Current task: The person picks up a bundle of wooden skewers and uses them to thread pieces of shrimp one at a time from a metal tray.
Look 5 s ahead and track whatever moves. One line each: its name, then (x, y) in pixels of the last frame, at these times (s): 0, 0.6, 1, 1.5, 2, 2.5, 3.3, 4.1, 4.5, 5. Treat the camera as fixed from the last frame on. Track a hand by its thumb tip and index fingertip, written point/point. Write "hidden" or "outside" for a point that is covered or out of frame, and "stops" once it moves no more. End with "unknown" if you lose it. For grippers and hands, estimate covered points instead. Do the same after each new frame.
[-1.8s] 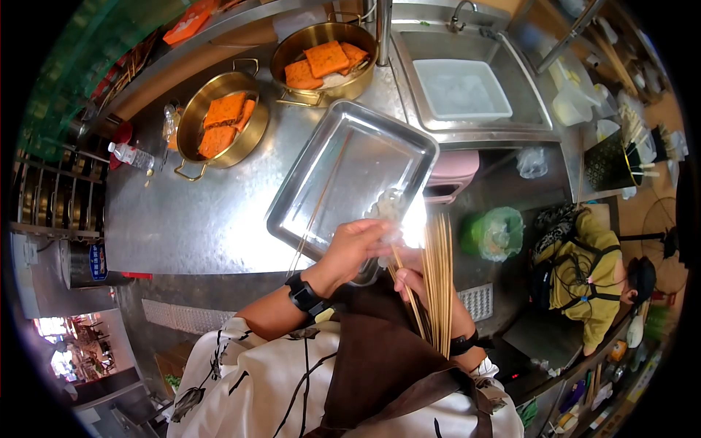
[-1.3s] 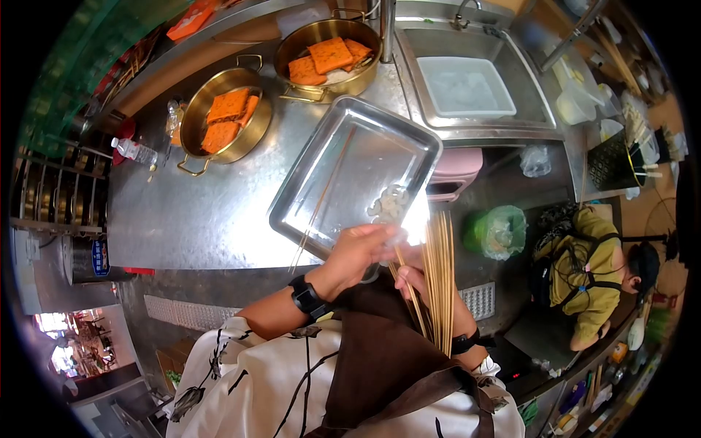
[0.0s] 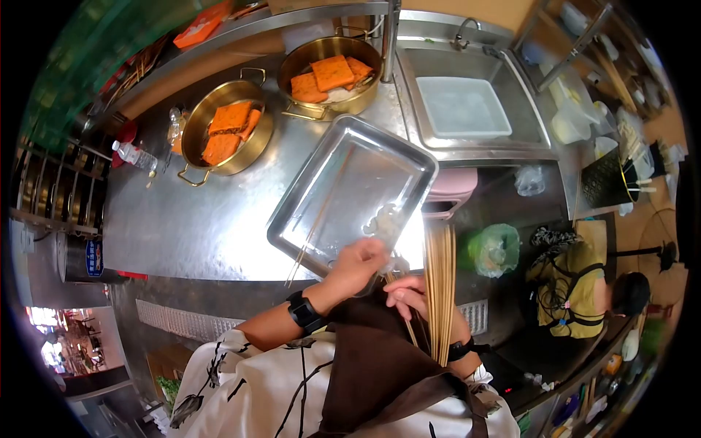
peeled raw shrimp: hidden hidden hidden hidden hidden (378, 234) (384, 248) (382, 257) (386, 256) (389, 264)
left hand: (385, 254)/(384, 246) (402, 252)/(400, 236) (395, 249)/(392, 233) (396, 255)/(399, 244) (374, 224)/(376, 212) (378, 240)/(373, 230) (380, 242)/(381, 239) (383, 258)/(386, 253) (379, 249)/(390, 247) (383, 257)/(392, 256)
right hand: (400, 289)/(390, 288) (401, 273)/(389, 274) (409, 274)/(403, 277) (413, 278)/(403, 278) (410, 288)/(403, 283) (413, 291)/(410, 271) (402, 299)/(395, 276) (395, 299)/(388, 277) (395, 298)/(392, 275) (396, 297)/(394, 281)

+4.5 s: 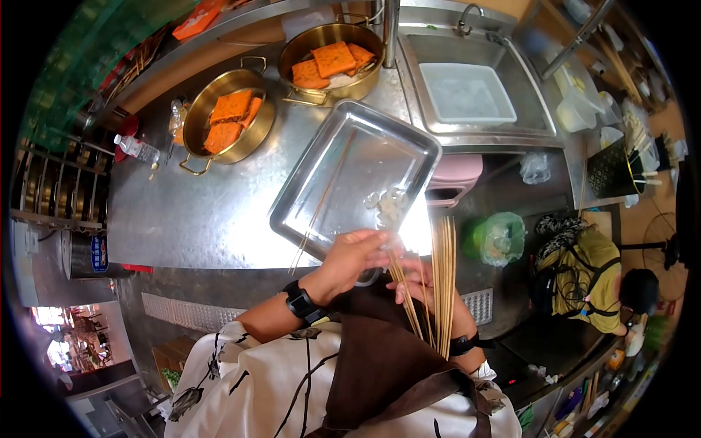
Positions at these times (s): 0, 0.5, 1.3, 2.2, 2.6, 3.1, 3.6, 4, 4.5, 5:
bundle of wooden skewers: (444, 285) (443, 287) (441, 284) (442, 282) (441, 280) (462, 285) (452, 284) (453, 287) (449, 296) (431, 297)
left hand: (382, 233)/(392, 232) (385, 241)/(395, 241) (385, 245)/(394, 248) (384, 236)/(395, 239) (409, 252)/(419, 235) (398, 251)/(405, 243) (397, 248)/(406, 219) (399, 249)/(407, 221) (416, 269)/(422, 269) (449, 317)/(455, 313)
right hand: (398, 283)/(395, 260) (399, 283)/(397, 266) (398, 281)/(397, 269) (431, 245)/(424, 238) (417, 247)/(418, 241) (443, 244)/(431, 247) (425, 252)/(423, 247) (418, 260)/(425, 249) (416, 273)/(414, 269) (401, 281)/(402, 276)

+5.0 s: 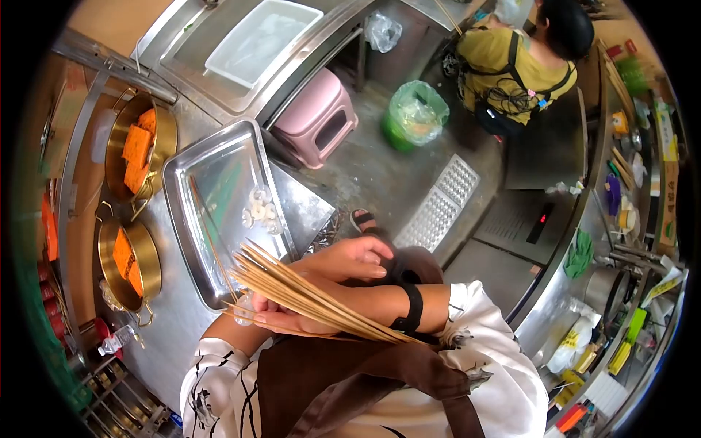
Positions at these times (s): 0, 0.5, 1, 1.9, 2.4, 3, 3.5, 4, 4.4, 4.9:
bundle of wooden skewers: (312, 295) (312, 291) (311, 292) (326, 292) (320, 289) (327, 289) (324, 291) (366, 268) (346, 270) (309, 275)
left hand: (382, 269)/(391, 253) (388, 252)/(394, 233) (374, 269)/(367, 260) (413, 233)/(413, 236) (413, 298)/(425, 295) (421, 301)/(417, 293) (340, 313)/(318, 338) (392, 266)/(417, 264) (296, 286)/(310, 262) (280, 271)/(274, 243)
right hand: (260, 315)/(261, 306) (259, 313)/(264, 308) (263, 321)/(266, 307) (277, 329)/(280, 320) (257, 262)/(255, 260) (268, 247)/(273, 245) (286, 239)/(294, 237) (319, 267)/(329, 261) (284, 285)/(285, 280) (250, 265)/(255, 265)

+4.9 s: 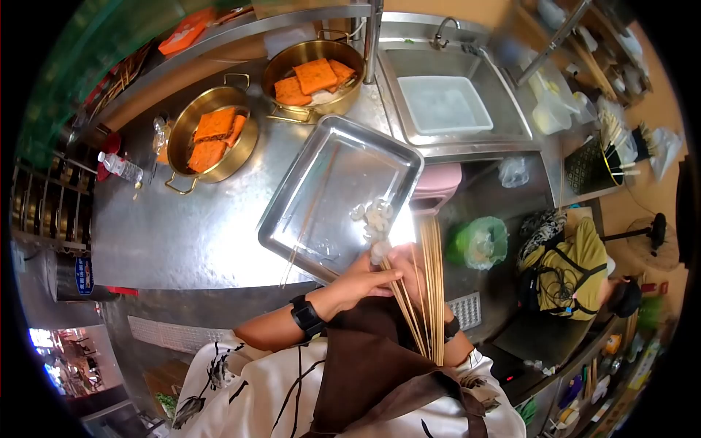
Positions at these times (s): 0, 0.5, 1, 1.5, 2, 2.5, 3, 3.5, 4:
bundle of wooden skewers: (434, 287) (440, 286) (437, 286) (434, 290) (452, 293) (452, 291) (459, 292) (454, 290) (445, 295)
peeled raw shrimp: hidden hidden hidden hidden hidden hidden (360, 213) (378, 221) (389, 238)
left hand: (399, 270)/(396, 250) (390, 271)/(400, 264) (377, 264)/(368, 234) (421, 256)/(425, 244) (405, 262)/(409, 257) (405, 257)/(414, 255) (361, 218)/(356, 206) (367, 214)/(370, 210) (381, 225)/(385, 223)
right hand: (397, 251)/(395, 253) (409, 247)/(396, 247) (401, 253)/(390, 251) (404, 271)/(397, 268) (411, 268)/(407, 269) (410, 268)/(398, 267) (414, 278)/(409, 259) (411, 277)/(405, 256) (401, 280)/(395, 258)

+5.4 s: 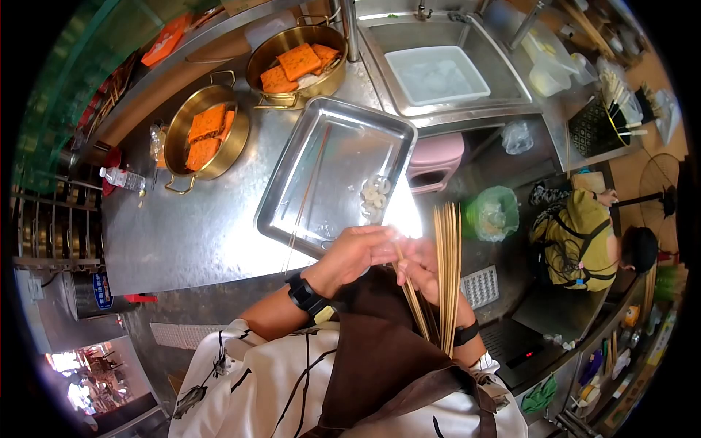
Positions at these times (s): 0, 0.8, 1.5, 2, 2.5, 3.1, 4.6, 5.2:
bundle of wooden skewers: (448, 277) (441, 276) (442, 274) (463, 269) (464, 262) (458, 264) (445, 272) (443, 271)
peeled raw shrimp: hidden hidden hidden hidden (368, 211) (374, 218) (390, 216) (392, 219)
left hand: (388, 227)/(397, 229) (383, 232)/(393, 237) (431, 229)/(430, 227) (406, 227)/(406, 227) (370, 216)/(368, 207) (377, 223)/(374, 222) (386, 211)/(389, 210) (387, 213)/(393, 214)
right hand: (403, 262)/(408, 252) (395, 265)/(404, 257) (395, 261)/(390, 264) (422, 243)/(404, 244) (423, 247)/(417, 222) (418, 246)/(410, 223) (402, 253)/(393, 227) (402, 251)/(394, 232)

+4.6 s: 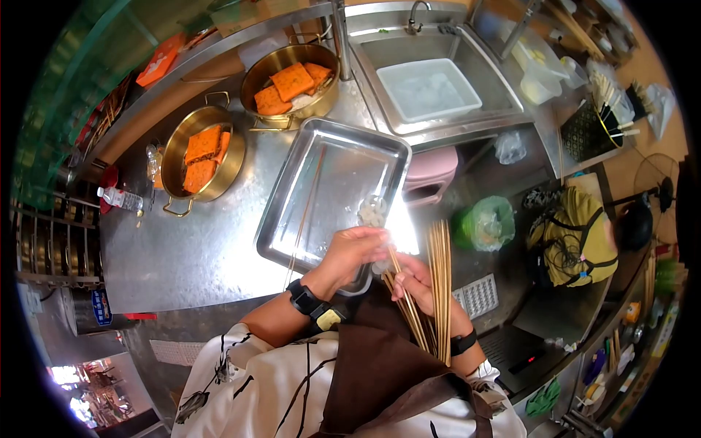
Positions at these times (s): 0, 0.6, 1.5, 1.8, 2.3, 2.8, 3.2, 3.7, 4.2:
bundle of wooden skewers: (441, 290) (439, 290) (446, 281) (442, 285) (447, 288) (448, 283) (449, 278) (445, 277) (434, 282)
peeled raw shrimp: hidden hidden hidden hidden hidden hidden (368, 231) (371, 246) (361, 229)
left hand: (382, 233)/(386, 232) (383, 235)/(389, 236) (387, 234)/(390, 236) (391, 225)/(388, 210) (414, 239)/(413, 227) (366, 217)/(366, 211) (370, 238)/(363, 228) (371, 257)/(375, 245) (366, 232)/(362, 222)
right hand: (399, 273)/(390, 249) (399, 271)/(391, 254) (403, 262)/(406, 252) (401, 268)/(394, 263) (409, 266)/(400, 260) (412, 267)/(405, 260) (414, 265)/(410, 252) (409, 264)/(406, 250) (398, 268)/(394, 254)

